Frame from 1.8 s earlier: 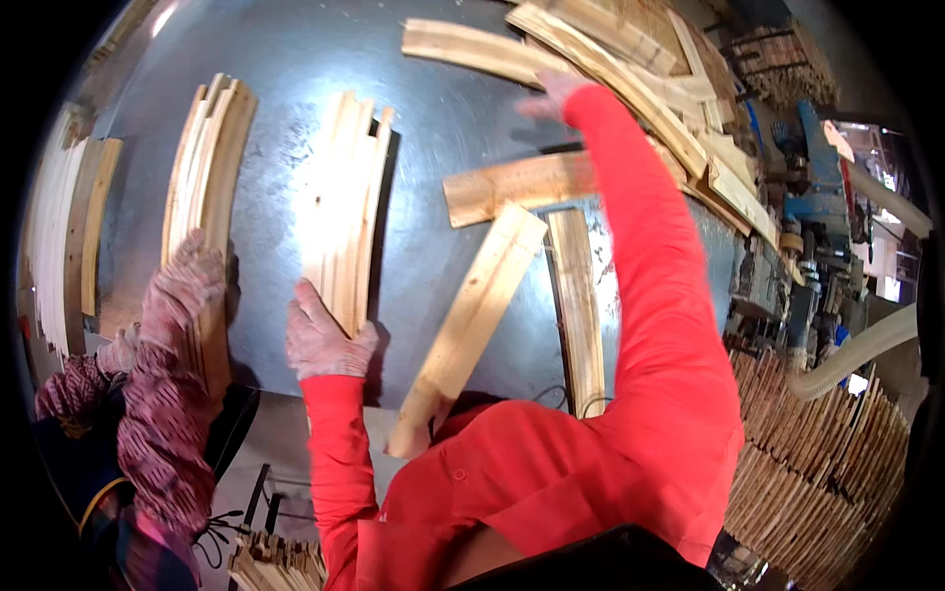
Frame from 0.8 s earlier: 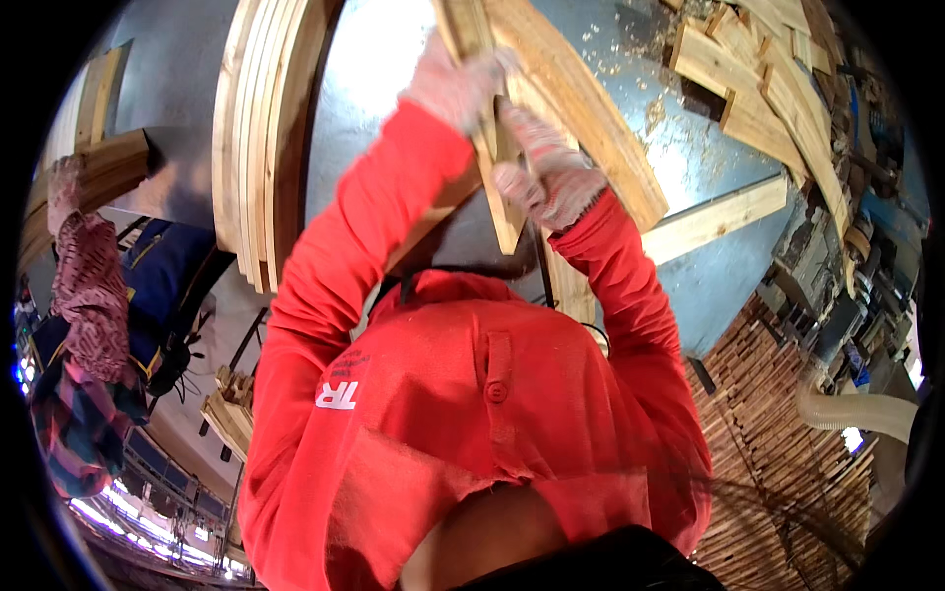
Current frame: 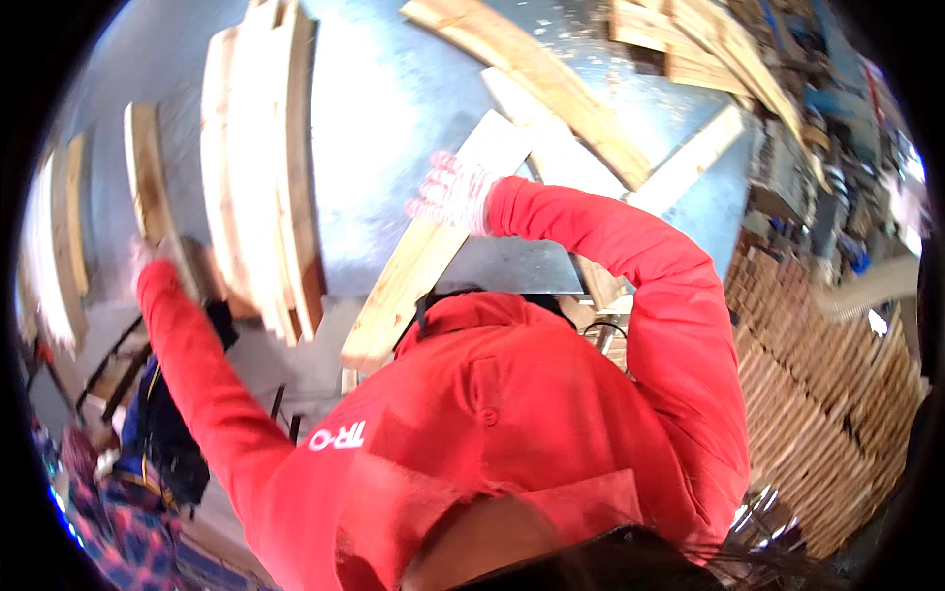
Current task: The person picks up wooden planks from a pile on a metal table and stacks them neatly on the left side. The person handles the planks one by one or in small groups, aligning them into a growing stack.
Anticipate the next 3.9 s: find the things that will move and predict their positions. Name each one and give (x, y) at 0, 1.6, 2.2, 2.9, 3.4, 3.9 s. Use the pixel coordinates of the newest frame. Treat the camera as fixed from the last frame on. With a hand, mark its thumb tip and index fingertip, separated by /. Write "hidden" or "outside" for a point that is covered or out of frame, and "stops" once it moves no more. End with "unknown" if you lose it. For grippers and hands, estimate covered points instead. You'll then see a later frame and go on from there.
bundle of wooden planks: (263, 170) (263, 170) (263, 170) (263, 170) (263, 170) (237, 129)
pale wooden plank: (433, 239) (417, 116) (283, 131) (276, 182) (276, 182) (288, 125)
wooden plank: (561, 165) (463, 119) (295, 126) (292, 178) (292, 178) (305, 125)
wide brownish wooden plank: (540, 77) (463, 86) (307, 119) (306, 175) (306, 175) (318, 124)
knotty wooden plank: (151, 199) (166, 253) stops
long wooden plank: outside outside outside outside outside (509, 0)
yellowish wooden plank: hidden outside outside (415, 29) (142, 197) (142, 209)
wooden plank: hidden hidden outside (557, 79) (492, 1) (610, 112)
left hand: (149, 253)/(124, 253) (460, 142)/(403, 121) (342, 232)/(282, 213) (450, 56)/(441, 54) (162, 275)/(141, 272) (322, 181)/(280, 153)
right hand: (459, 222)/(404, 205) (468, 126)/(470, 98) outside (516, 26)/(516, 23) outside outside/(494, 7)

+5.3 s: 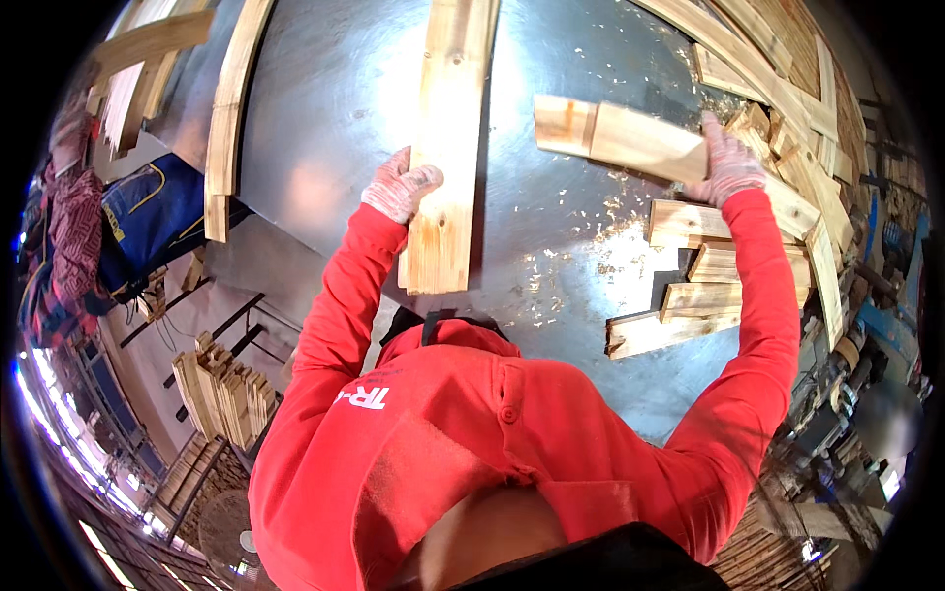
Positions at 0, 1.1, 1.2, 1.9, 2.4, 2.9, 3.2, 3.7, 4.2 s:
long wooden plank: (450, 140) (395, 99) (385, 100) (374, 117) (374, 117) (374, 117) (374, 117) (329, 119) (357, 128)
wooden plank: (461, 148) (411, 110) (402, 109) (365, 129) (365, 129) (365, 129) (365, 129) (345, 119) (379, 136)
wooden plank: hidden (482, 122) (430, 159) (442, 135) hidden hidden hidden hidden hidden
wooden plank: hidden hidden hidden (679, 171) (420, 166) (420, 166) (404, 139) (385, 137) hidden
wide pale wooden plank: hidden hidden hidden hidden (686, 220) (439, 149) (407, 124) (380, 129) (388, 140)
wide wooden plank: hidden hidden hidden hidden hidden (765, 163) (703, 143) (691, 123) (399, 147)
left hand: (437, 173)/(441, 149) (414, 161)/(359, 127) (414, 162)/(357, 123) (532, 199)/(519, 111) (641, 234)/(629, 228) (543, 163)/(529, 139) (415, 214)/(376, 171) (349, 184)/(315, 149) (368, 200)/(338, 158)
right hand: (691, 195)/(710, 116) (458, 116)/(475, 131) (400, 151)/(420, 154) (721, 214)/(713, 194) (742, 208)/(761, 192) (690, 19)/(707, 9) (711, 176)/(720, 109) (692, 84)/(668, 72) (374, 141)/(428, 113)

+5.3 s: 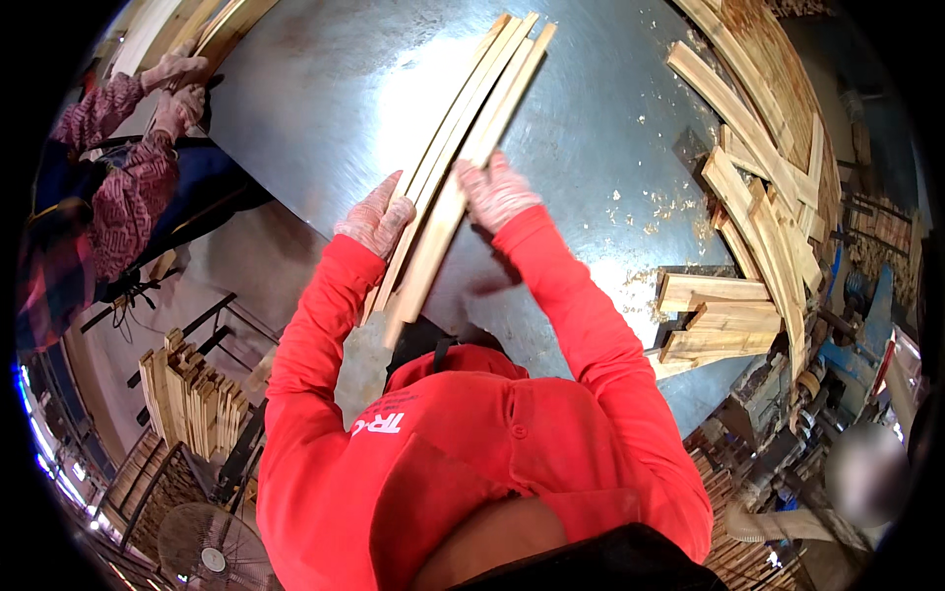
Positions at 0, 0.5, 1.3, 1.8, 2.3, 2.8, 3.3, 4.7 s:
wooden plank: (439, 155) (432, 156) (450, 102) (400, 156) (400, 156) (400, 156) (417, 143) hidden
wide pale wooden plank: (455, 163) (451, 167) (459, 111) (411, 166) (411, 166) (411, 166) (428, 147) hidden
wide wooden plank: (472, 170) (465, 174) (465, 119) (418, 173) (418, 173) (418, 173) (436, 150) hidden
tan wooden plank: (428, 148) (352, 109) (350, 73) (350, 73) (350, 73) hidden hidden hidden
long wooden plank: hidden (731, 104) (732, 148) (630, 254) (596, 239) (558, 202) (467, 177) hidden
long wooden plank: hidden hidden (753, 130) (625, 182) (627, 153) (557, 197) (474, 174) hidden
wooden plank: hidden hidden (730, 235) (730, 235) (730, 235) (712, 226) (661, 210) (539, 195)
left hand: (409, 202)/(403, 174) (317, 150)/(312, 144) (425, 228)/(404, 163) (542, 270)/(528, 225) (599, 237)/(580, 222) (544, 217)/(517, 173) (436, 211)/(394, 157) (380, 152)/(364, 117)
right hand: (466, 166)/(499, 156) (433, 233)/(469, 186) (709, 186)/(738, 152) (641, 168)/(626, 163) (617, 182)/(624, 194) (718, 257)/(750, 208) (691, 262)/(694, 201) (621, 83)/(622, 92)

